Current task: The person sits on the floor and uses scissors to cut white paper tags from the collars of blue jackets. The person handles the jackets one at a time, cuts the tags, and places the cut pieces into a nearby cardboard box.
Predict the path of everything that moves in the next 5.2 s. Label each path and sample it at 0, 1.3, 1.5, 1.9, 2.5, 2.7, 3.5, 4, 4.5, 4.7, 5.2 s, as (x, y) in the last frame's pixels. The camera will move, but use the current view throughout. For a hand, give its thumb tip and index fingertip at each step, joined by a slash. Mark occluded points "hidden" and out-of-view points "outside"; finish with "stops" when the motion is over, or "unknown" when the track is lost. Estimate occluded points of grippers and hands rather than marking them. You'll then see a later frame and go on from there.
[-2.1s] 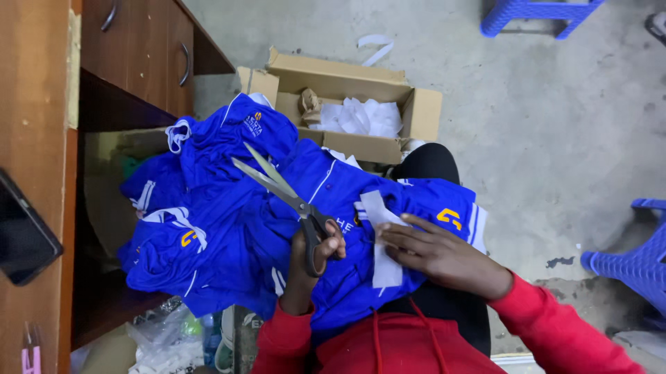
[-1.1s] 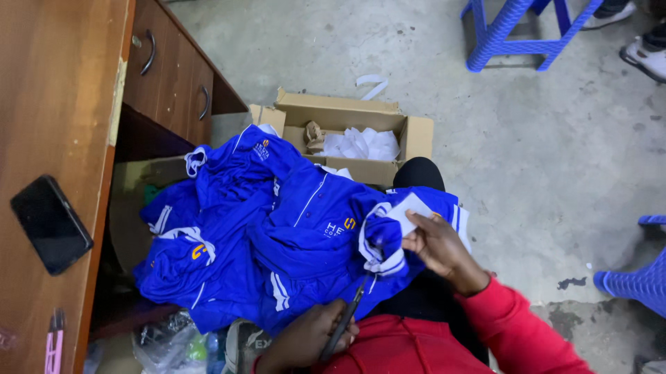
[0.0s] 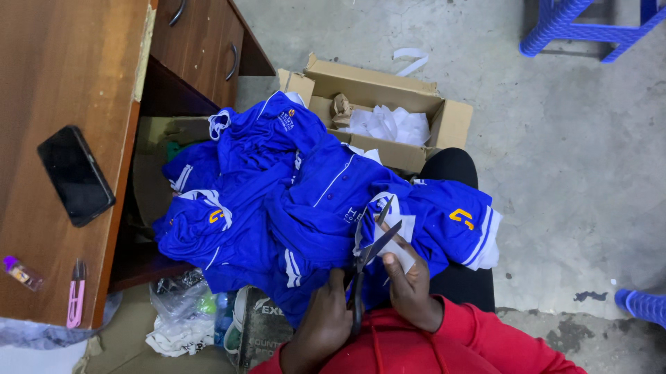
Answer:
black-handled scissors: (362, 262) (323, 248) (343, 246) (373, 229) (346, 220) (338, 224) (352, 211) (356, 284) (350, 285) (354, 277) (358, 263)
white paper tag: (398, 239) (383, 233) (461, 225) (412, 259) (396, 247) (400, 238) (405, 223) (399, 214) (405, 202) (389, 218) (387, 244)
left hand: (357, 303)/(349, 288) (349, 290)/(344, 275) (367, 292)/(364, 272) (403, 282)/(394, 265) (394, 263)/(381, 246) (391, 260)/(382, 249) (385, 254)/(374, 231) (370, 304)/(358, 297) (346, 330)/(343, 318) (354, 320)/(351, 300) (359, 303)/(348, 292)
right hand: (392, 260)/(382, 236) (393, 219)/(384, 218) (473, 224)/(473, 227) (424, 265)/(426, 276) (416, 260)/(411, 269) (422, 245)/(415, 258) (405, 244)/(410, 259) (398, 230)/(406, 260) (402, 220)/(408, 244) (388, 235)/(387, 248) (379, 256)/(385, 274)

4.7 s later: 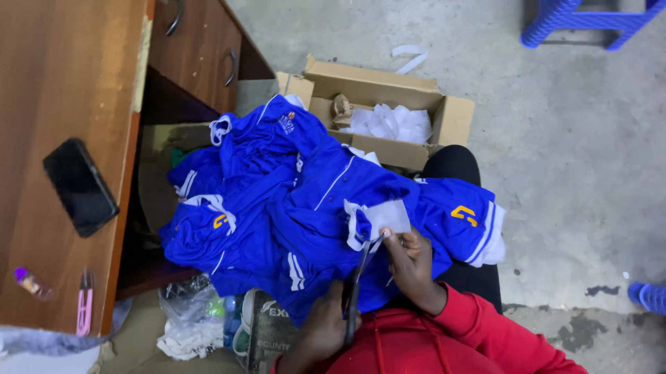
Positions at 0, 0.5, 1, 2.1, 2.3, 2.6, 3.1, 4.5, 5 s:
black-handled scissors: (356, 278) (360, 264) (327, 253) (151, 240) (220, 212) (256, 198) (279, 204) (322, 216) (368, 237)
blue polo shirt: (333, 218) (328, 222) (331, 222) (234, 228) (254, 213) (248, 224) stops
blue polo shirt: (462, 218) (462, 218) (462, 218) (462, 218) (462, 218) (462, 218) (462, 218) (354, 242) (340, 256)
white paper tag: (388, 218) (387, 245) (358, 260) (418, 172) (398, 140) hidden hidden hidden hidden
white paper tag: hidden hidden hidden hidden hidden hidden hidden (384, 257) (409, 204)
left hand: (358, 321)/(354, 301) (362, 305)/(351, 294) (348, 283)/(345, 281) (163, 269)/(140, 276) (235, 237)/(212, 241) (275, 222)/(261, 221) (305, 230)/(297, 225) (366, 263)/(356, 240) (388, 253)/(365, 236)
right hand: (388, 236)/(388, 249) (379, 258)/(386, 275) (371, 273)/(358, 260) (417, 186)/(422, 198) (400, 152)/(408, 162) (404, 109)/(403, 110) (438, 118)/(435, 128) (411, 238)/(392, 227) (434, 214)/(429, 207)

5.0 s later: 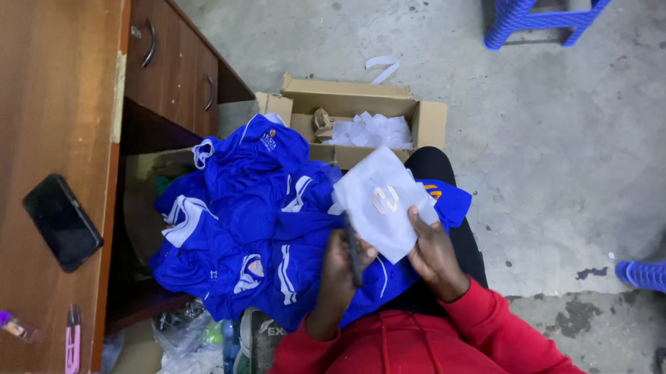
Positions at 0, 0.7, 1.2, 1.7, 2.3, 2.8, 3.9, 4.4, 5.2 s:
black-handled scissors: (351, 239) (339, 222) (343, 221) (271, 206) (410, 213) (398, 205) (326, 176) (349, 185) (372, 282)
blue polo shirt: (323, 260) (315, 256) (315, 254) (340, 250) (325, 251) (324, 251) (338, 223) (342, 239) (338, 248)
white paper tag: (385, 203) (374, 248) (375, 244) (377, 235) (400, 259) (392, 256) (385, 227) (392, 231) (423, 214)
torn white paper strips: hidden hidden hidden (341, 259) (405, 251) (456, 243) (370, 114) hidden hidden
left hand: (371, 252)/(348, 238) (370, 251)/(355, 233) (382, 259)/(366, 234) (344, 274)/(339, 249) (394, 245)/(387, 231) (389, 244)/(381, 230) (354, 203)/(341, 196) (371, 214)/(358, 203) (365, 311)/(359, 306)
right hand: (409, 209)/(404, 204) (374, 255)/(387, 240) (375, 245)/(377, 239) (380, 232)/(375, 229) (402, 247)/(407, 249) (445, 245)/(444, 247) (364, 117)/(375, 118) (399, 203)/(403, 214) (421, 213)/(409, 214)

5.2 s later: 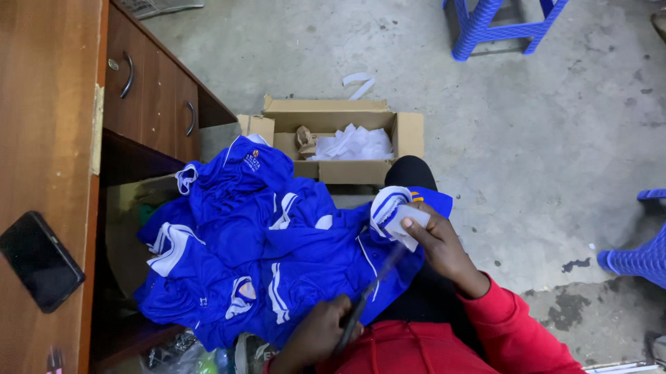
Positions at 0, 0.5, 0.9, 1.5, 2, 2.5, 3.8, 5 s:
black-handled scissors: (364, 296) (360, 284) (360, 276) (329, 264) (310, 239) (349, 243) (361, 276) (347, 217)
blue polo shirt: (328, 265) (321, 264) (314, 261) (320, 261) (315, 262) stops
white paper tag: (408, 225) (392, 235) (382, 253) (363, 230) (350, 250) (365, 270) (392, 220) (410, 222)
left hand: (359, 326)/(353, 322) (360, 324)/(355, 314) (360, 321)/(349, 311) (346, 300)/(345, 295) (357, 273)/(347, 264) (362, 289)/(352, 276) (365, 320)/(359, 313) (365, 256)/(338, 239)
right hand: (406, 224)/(394, 226) (387, 240)/(380, 233) (377, 262)/(366, 261) (386, 238)/(381, 238) (393, 281)/(379, 277) (393, 267)/(371, 262) (389, 221)/(382, 241) (407, 225)/(397, 239)

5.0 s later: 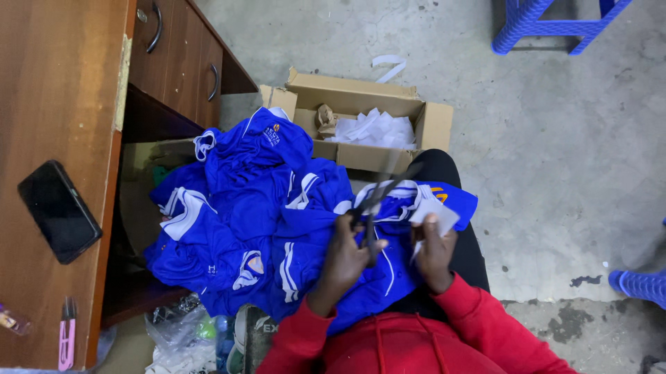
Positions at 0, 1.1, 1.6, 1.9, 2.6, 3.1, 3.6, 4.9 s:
black-handled scissors: (369, 206) hidden (237, 217) (210, 204) (292, 206) (390, 206) (378, 221) (387, 231)
blue polo shirt: (328, 247) hidden (227, 259) (233, 253) stops
white paper tag: (433, 218) (434, 192) (438, 164) (394, 122) hidden hidden hidden hidden
white paper tag: hidden hidden hidden hidden hidden hidden (393, 253) (374, 220)
right hand: (431, 221)/(417, 234) (439, 199)/(439, 214) (436, 170)/(435, 183) (385, 118)/(382, 126) (418, 158)/(427, 164) (420, 242)/(416, 230) (403, 267)/(390, 253) (406, 241)/(414, 256)

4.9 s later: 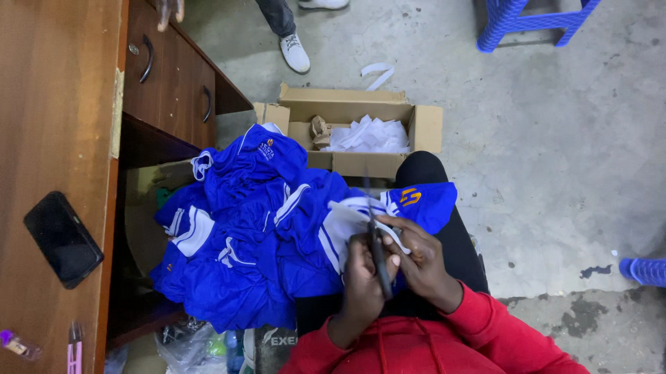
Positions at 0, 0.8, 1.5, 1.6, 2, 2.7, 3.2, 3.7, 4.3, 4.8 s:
black-handled scissors: (374, 234) (353, 221) (337, 283) (294, 256) (377, 217) (427, 217) (419, 215) (352, 188) (318, 174) (314, 179)
blue polo shirt: (354, 239) (353, 237) (353, 231) (356, 228) (356, 234) (360, 233) (353, 231) (349, 230) (367, 223) (367, 223)
white paper tag: (359, 223) (391, 242) (392, 238) (395, 239) (391, 254) (421, 257) (404, 261) (397, 214) (399, 231) (399, 231)
torn white paper strips: hidden hidden (376, 281) (342, 267) hidden hidden (489, 274) (393, 260) (373, 134) hidden
left hand: (392, 261)/(372, 247) (378, 255)/(362, 244) (363, 268)/(363, 269) (356, 269)/(347, 260) (389, 250)/(374, 238) (411, 247)/(403, 232) (407, 241)/(394, 230) (388, 215)/(366, 206) (351, 184)/(339, 182) (349, 192)/(343, 194)
right hand: (389, 241)/(399, 255) (395, 263)/(404, 222) (383, 237)/(390, 233) (383, 235)/(391, 226) (394, 246)/(395, 243) (421, 246)/(420, 247) (459, 260)/(460, 259) (380, 242)/(383, 244) (363, 134)/(364, 134) (394, 131)/(390, 129)

